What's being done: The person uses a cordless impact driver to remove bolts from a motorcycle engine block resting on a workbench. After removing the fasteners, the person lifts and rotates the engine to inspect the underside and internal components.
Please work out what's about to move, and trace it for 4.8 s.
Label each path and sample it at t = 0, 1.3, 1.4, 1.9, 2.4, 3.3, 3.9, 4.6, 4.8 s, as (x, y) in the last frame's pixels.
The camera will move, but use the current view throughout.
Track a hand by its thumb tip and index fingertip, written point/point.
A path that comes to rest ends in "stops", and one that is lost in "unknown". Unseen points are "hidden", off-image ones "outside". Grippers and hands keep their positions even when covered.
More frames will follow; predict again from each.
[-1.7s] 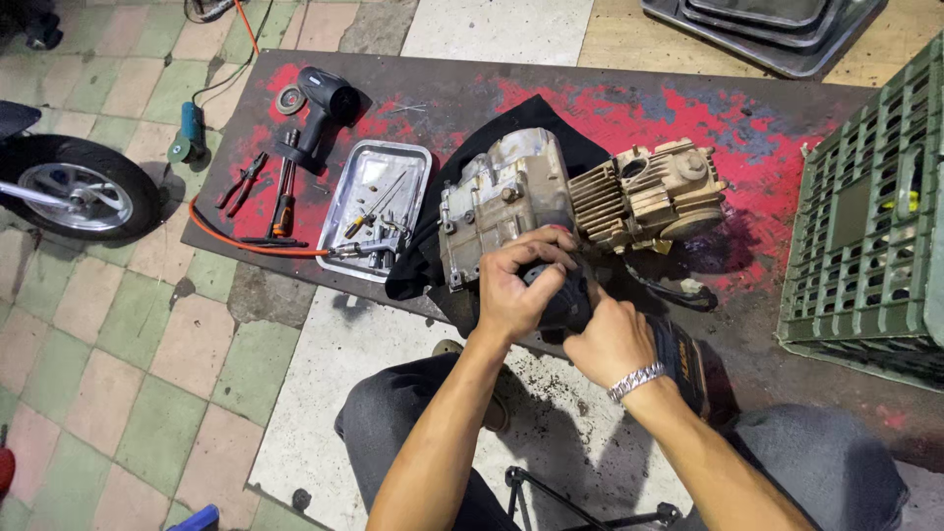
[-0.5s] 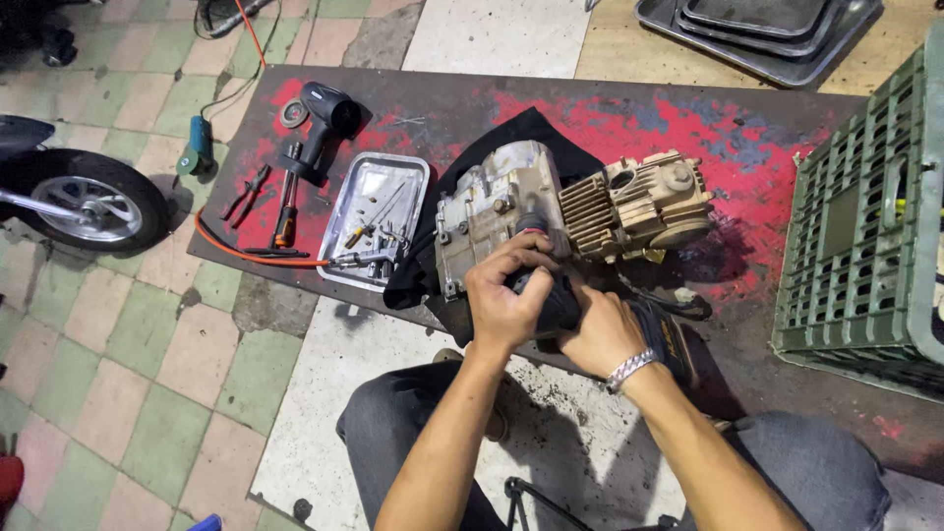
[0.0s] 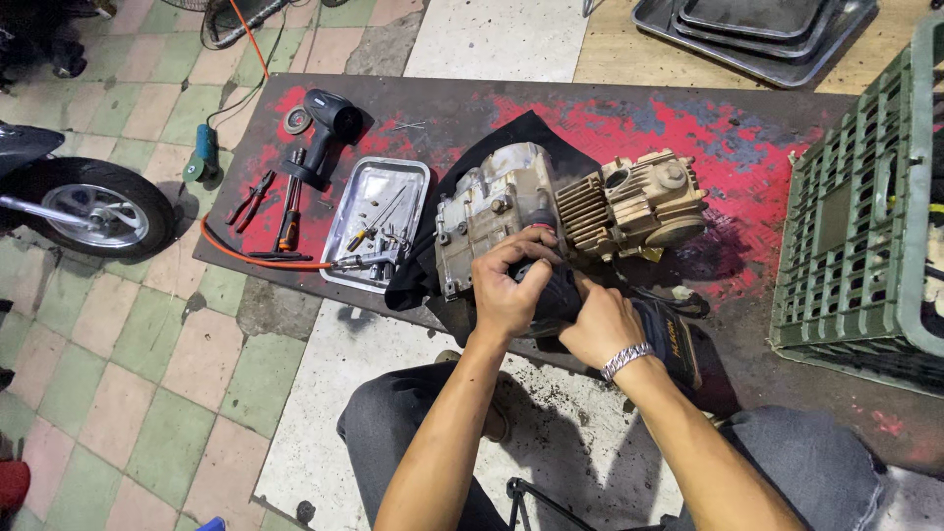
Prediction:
black and grey cordless drill with red ring: (562, 294) (629, 320) (615, 327) (645, 310) (649, 319) (654, 329) (679, 318) (712, 321) (692, 340)
left hand: (543, 263)/(552, 257) (618, 315)/(619, 304) (607, 311)/(610, 302) (642, 303)/(642, 292) (646, 312)/(645, 302) (683, 324)/(675, 316) (711, 314)/(703, 308) (746, 319)/(734, 314) (727, 335)/(720, 328)
right hand: (564, 324)/(569, 280) (628, 349)/(629, 308) (621, 352)/(623, 306) (641, 335)/(647, 301) (643, 338)/(648, 308) (657, 353)/(663, 318) (675, 351)/(690, 328) (702, 357)/(712, 331) (688, 365)/(701, 328)

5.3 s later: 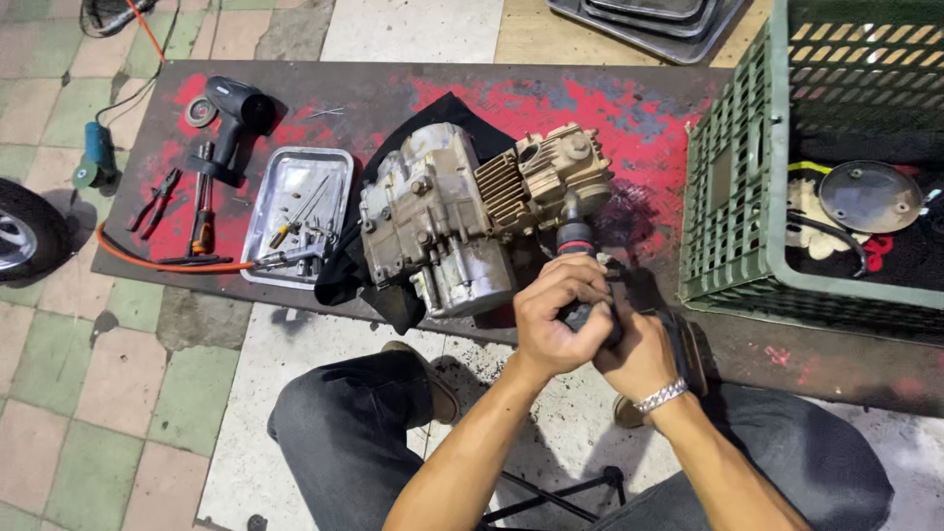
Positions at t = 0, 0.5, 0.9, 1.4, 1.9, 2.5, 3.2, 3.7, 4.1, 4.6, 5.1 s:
black and grey cordless drill with red ring: (593, 313) (577, 329) (572, 333) (564, 330) (568, 330) (558, 327) (545, 338) (536, 343) stops
left hand: (598, 304)/(592, 302) (576, 315)/(571, 312) (570, 317)/(565, 315) (563, 315)/(557, 317) (570, 319)/(564, 315) (560, 316)/(553, 316) (543, 325)/(535, 325) (535, 332)/(527, 334) stops
right hand: (599, 335)/(601, 303) (588, 350)/(584, 301) (581, 352)/(579, 304) (577, 354)/(578, 308) (575, 347)/(571, 313) (568, 352)/(562, 315) (556, 358)/(546, 322) (549, 362)/(543, 320) (546, 357)/(540, 328) (543, 356)/(531, 322) (543, 350)/(532, 319)

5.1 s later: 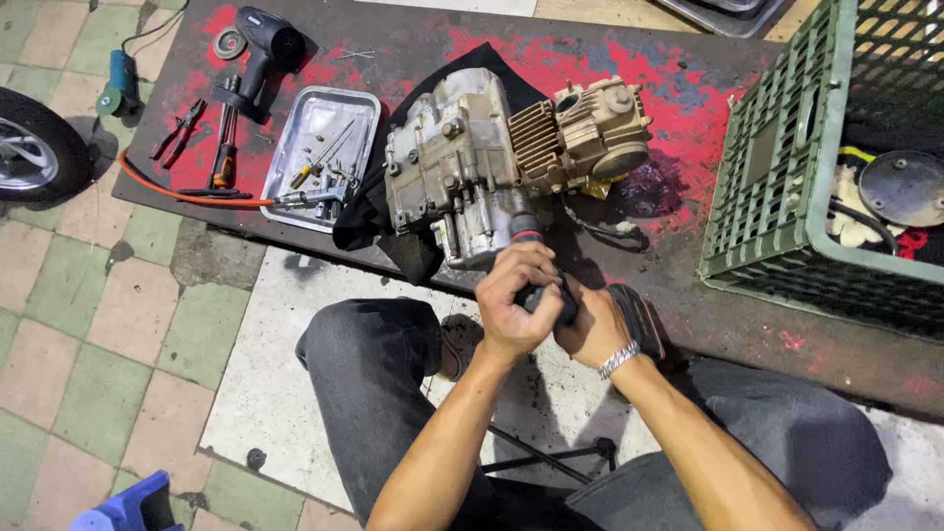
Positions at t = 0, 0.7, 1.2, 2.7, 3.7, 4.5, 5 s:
black and grey cordless drill with red ring: (550, 298) (533, 292) (524, 262) (491, 202) (494, 204) (534, 309) (536, 346)
left hand: (552, 285)/(542, 286) (535, 276)/(526, 276) (514, 237)/(508, 238) (474, 167)/(473, 174) (478, 168)/(479, 174) (538, 299)/(526, 297) (528, 341)/(515, 339)
right hand: (556, 312)/(549, 280) (541, 309)/(537, 270) (528, 293)/(532, 257) (497, 246)/(525, 216) (501, 248)/(530, 207) (549, 334)/(542, 301) (551, 367)/(539, 319)

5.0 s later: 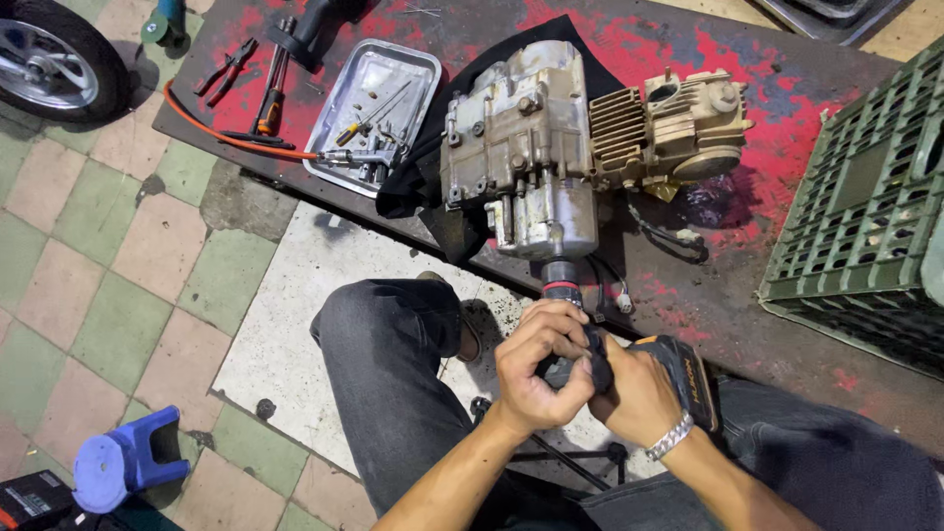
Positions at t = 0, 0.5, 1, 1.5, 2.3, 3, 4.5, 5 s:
black and grey cordless drill with red ring: (584, 361) (549, 361) (528, 346) (501, 303) (588, 362) (589, 331) (587, 304) (595, 290)
left hand: (584, 359)/(571, 356) (543, 362)/(537, 357) (517, 344)/(512, 340) (486, 301)/(481, 299) (612, 360)/(599, 354) (609, 338)/(599, 330) (597, 304)/(589, 300) (606, 286)/(593, 283)
right hand: (592, 382)/(585, 330) (567, 384)/(562, 340) (551, 373)/(552, 322) (529, 342)/(537, 299) (575, 373)/(584, 331) (570, 360)/(582, 333) (575, 325)/(582, 300) (579, 312)/(584, 283)

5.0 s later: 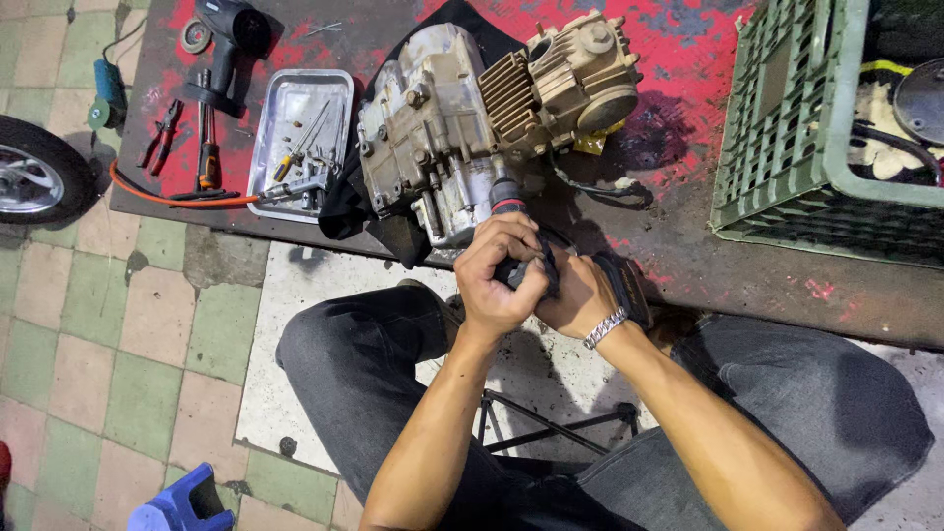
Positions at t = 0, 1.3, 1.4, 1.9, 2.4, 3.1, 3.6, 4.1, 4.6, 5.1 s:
black and grey cordless drill with red ring: (531, 267) (703, 257) (745, 260) (857, 283) (844, 255) (819, 251) (777, 204) stops
metal air blow gun with orange hose: (301, 187) (301, 187) (301, 187) (301, 187) (301, 187) (301, 187) (308, 187) (322, 174) (374, 315) (382, 296)
left hand: (537, 261)/(524, 262) (562, 289)/(563, 275) (563, 298)/(565, 288) (590, 334)/(592, 327) (603, 348)/(600, 340) (619, 352)/(611, 340) (349, 215)/(327, 193) (327, 183)/(308, 137) (378, 324)/(374, 288) (381, 311)/(359, 266)
right hand: (535, 289)/(535, 259) (664, 259)/(676, 234) (696, 258)/(712, 236) (773, 257)/(791, 216) (772, 236)/(803, 217) (765, 235)/(792, 206) (687, 335)/(737, 310) (574, 350)/(592, 311) (462, 263)/(457, 244) (412, 223)/(404, 215)

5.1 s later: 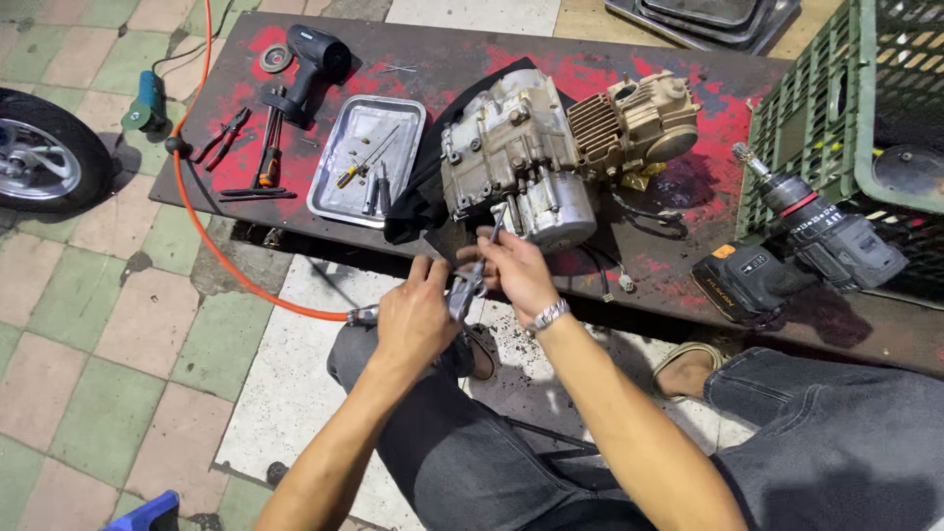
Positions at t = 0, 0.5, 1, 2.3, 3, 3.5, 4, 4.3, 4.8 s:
metal air blow gun with orange hose: (460, 295) (473, 244) (524, 253) (485, 306) (466, 279) (543, 247) (588, 224) (581, 224) (406, 198)
left hand: (450, 312)/(442, 266) (470, 256)/(465, 227) (512, 270)/(507, 238) (477, 322)/(467, 293) (471, 279)/(456, 261) (530, 263)/(525, 232) (572, 238)/(567, 206) (573, 241)/(560, 200) (404, 214)/(385, 190)
right hand: (489, 241)/(477, 235) (493, 201)/(481, 208) (553, 212)/(537, 212) (526, 268)/(517, 269) (526, 281)/(513, 281) (544, 288)/(530, 278) (562, 282)/(548, 272) (561, 279)/(548, 270) (574, 283)/(561, 280)

